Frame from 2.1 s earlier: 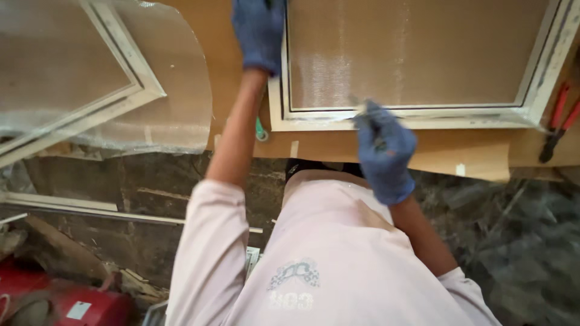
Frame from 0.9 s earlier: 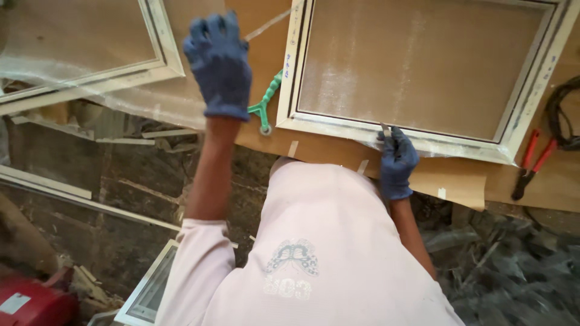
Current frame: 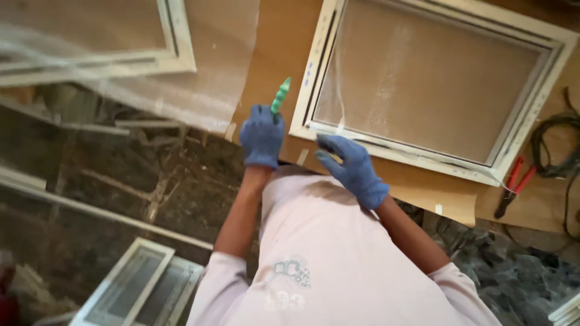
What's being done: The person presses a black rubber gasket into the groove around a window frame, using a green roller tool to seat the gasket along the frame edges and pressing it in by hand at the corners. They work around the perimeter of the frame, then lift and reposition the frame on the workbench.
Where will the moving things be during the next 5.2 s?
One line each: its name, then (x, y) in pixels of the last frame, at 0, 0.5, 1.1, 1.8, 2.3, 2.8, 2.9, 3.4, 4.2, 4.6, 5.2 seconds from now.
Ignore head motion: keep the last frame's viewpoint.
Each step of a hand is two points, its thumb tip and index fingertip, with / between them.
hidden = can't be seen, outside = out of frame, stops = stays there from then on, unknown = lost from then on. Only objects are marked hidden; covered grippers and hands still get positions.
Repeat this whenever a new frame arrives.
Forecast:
white window frame with mesh screen: (430, 77) (430, 77) (430, 77) (430, 77) (430, 77) (430, 77) (430, 77) (430, 77) (428, 80) (423, 75) (405, 94)
green Y-shaped roller tool: (277, 101) (408, 53) (367, 33) outside outside (309, 142) (298, 127) (263, 93) stops
small cream utility knife: (329, 163) (338, 159) (338, 159) (338, 159) (338, 159) (338, 160) (338, 160) (339, 161) (369, 168) (535, 107) (505, 134)
left hand: (280, 114)/(272, 114) (348, 44)/(330, 50) (326, 39)/(319, 39) (329, 52)/(329, 44) (330, 39)/(330, 33) outside outside (295, 141)/(293, 138) (285, 95)/(290, 113) (331, 103)/(335, 116) (313, 121)/(309, 132)
right hand: (318, 160)/(320, 137) (373, 48)/(371, 45) (341, 39)/(344, 52) outside/(351, 1) outside (301, 157)/(305, 161) (295, 144)/(297, 150) (340, 169)/(343, 154) (381, 175)/(380, 174) (544, 106)/(539, 103) (507, 139)/(505, 136)

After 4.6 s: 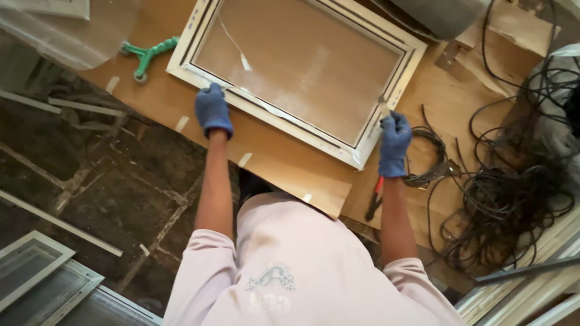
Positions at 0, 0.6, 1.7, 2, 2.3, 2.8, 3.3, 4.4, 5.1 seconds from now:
white window frame with mesh screen: (297, 68) (290, 88) (294, 96) stops
small cream utility knife: (384, 110) (365, 133) (201, 87) (199, 85) (196, 84) (194, 85) (201, 89) (223, 106) (279, 148)
wide mesh offcut strip: (272, 112) (272, 112) (217, 116) (219, 116) (219, 116) (218, 115) (214, 113) (234, 135) (241, 134)
left hand: (212, 75)/(220, 92) (197, 92)/(194, 104) (178, 88)/(177, 92) (177, 88)/(175, 91) (177, 88)/(176, 90) (175, 85)/(170, 88) (171, 85)/(163, 83) (192, 104)/(181, 101) (195, 114)/(182, 108)
right hand: (386, 106)/(384, 104) (362, 135)/(362, 133) (199, 83)/(198, 78) (195, 80)/(197, 78) (191, 79)/(193, 76) (188, 83)/(191, 84) (194, 86)/(199, 88) (215, 103)/(220, 105) (280, 148)/(283, 148)

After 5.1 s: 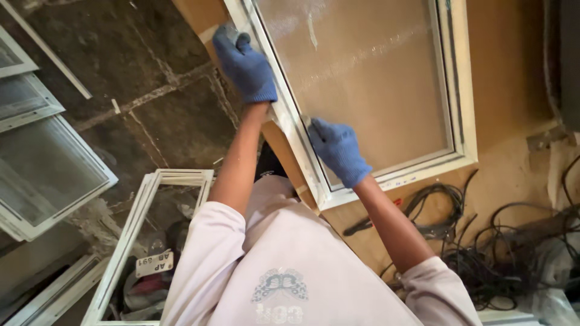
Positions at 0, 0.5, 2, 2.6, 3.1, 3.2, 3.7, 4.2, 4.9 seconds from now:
white window frame with mesh screen: (358, 72) (358, 72) (358, 72) (358, 72) (358, 72) (358, 72) (358, 72) (358, 72) (360, 55)
small cream utility knife: (309, 123) (326, 163) (381, 202) (327, 222) hidden hidden hidden (383, 274) (456, 132)
wide mesh offcut strip: (281, 113) (277, 105) (214, 123) (309, 225) hidden hidden hidden hidden hidden
left hand: (236, 30)/(223, 14) (239, 60)/(232, 48) (235, 124)/(228, 119) (301, 240)/(303, 236) (313, 161)/(302, 159) (320, 156)/(305, 148) outside (383, 173)/(381, 159) (287, 124)/(284, 123)
right hand: (310, 129)/(313, 129) (325, 164)/(327, 165) (382, 207)/(384, 204) (329, 228)/(325, 216) outside outside outside (378, 269)/(385, 266) (457, 117)/(462, 115)

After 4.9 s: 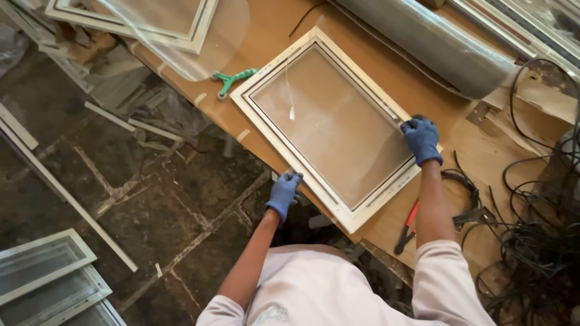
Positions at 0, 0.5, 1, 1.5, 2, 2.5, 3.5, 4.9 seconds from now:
white window frame with mesh screen: (331, 127) (349, 133) (337, 128) (341, 149) (350, 154) (345, 164) stops
small cream utility knife: (405, 124) (359, 145) (315, 164) (274, 183) (309, 136) (310, 69) (307, 74) (274, 121)
short mesh offcut strip: hidden hidden hidden hidden (278, 99) (287, 89) (295, 86) (275, 107)
left hand: (302, 172)/(300, 177) (294, 160)/(289, 171) (347, 54)/(332, 58) (365, 82)/(357, 78) (294, 70)/(295, 65) (306, 62)/(306, 62) (306, 66)/(305, 68) (295, 87)/(286, 84)
right hand: (398, 115)/(401, 115) (448, 187)/(443, 187) (275, 209)/(275, 200) (278, 181)/(273, 174) (305, 139)/(306, 136) (313, 64)/(311, 68) (309, 69)/(310, 74) (274, 121)/(276, 125)

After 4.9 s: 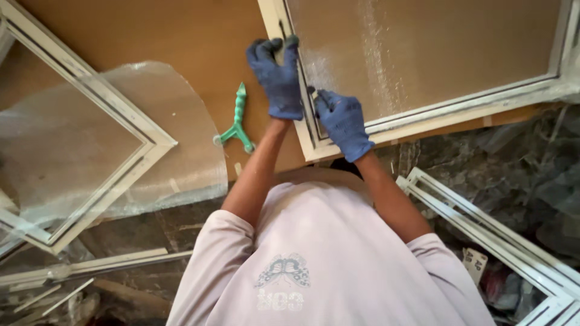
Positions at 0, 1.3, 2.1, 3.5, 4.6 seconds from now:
small cream utility knife: (314, 94) (364, 160) (393, 161) (323, 134) (363, 147)
short mesh offcut strip: (299, 81) (295, 86) (231, 174) hidden hidden
left hand: (295, 35)/(279, 43) (261, 58)/(261, 52) (236, 184)/(235, 185) (305, 136)/(301, 131) (283, 171)/(284, 176)
right hand: (317, 97)/(318, 94) (366, 169)/(367, 162) (395, 162)/(393, 156) (322, 135)/(325, 131) (364, 145)/(361, 143)

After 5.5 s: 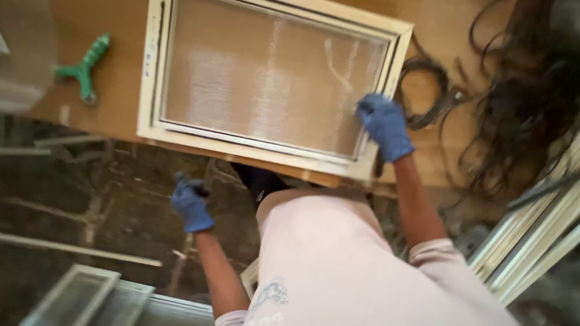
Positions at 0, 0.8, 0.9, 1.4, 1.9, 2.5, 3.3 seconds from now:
white window frame with mesh screen: (272, 77) (292, 107) (296, 107) (259, 85) (242, 75) stops
small cream utility knife: (362, 109) (387, 166) (437, 149) (225, 101) (166, 111) (163, 113) (199, 121)
thin mesh offcut strip: (337, 72) (418, 140) (412, 127) (402, 92) stops
left hand: (178, 174)/(196, 182) (209, 124)/(211, 137) (210, 123)/(213, 134) (151, 115)/(153, 120) (155, 127)/(158, 127) (146, 129)/(160, 129) (154, 125)/(153, 126)
right hand: (355, 110)/(358, 106) (415, 159)/(405, 159) (444, 145)/(434, 143) (236, 108)/(226, 100) (165, 112)/(169, 108) (161, 113)/(163, 110) (202, 122)/(203, 120)

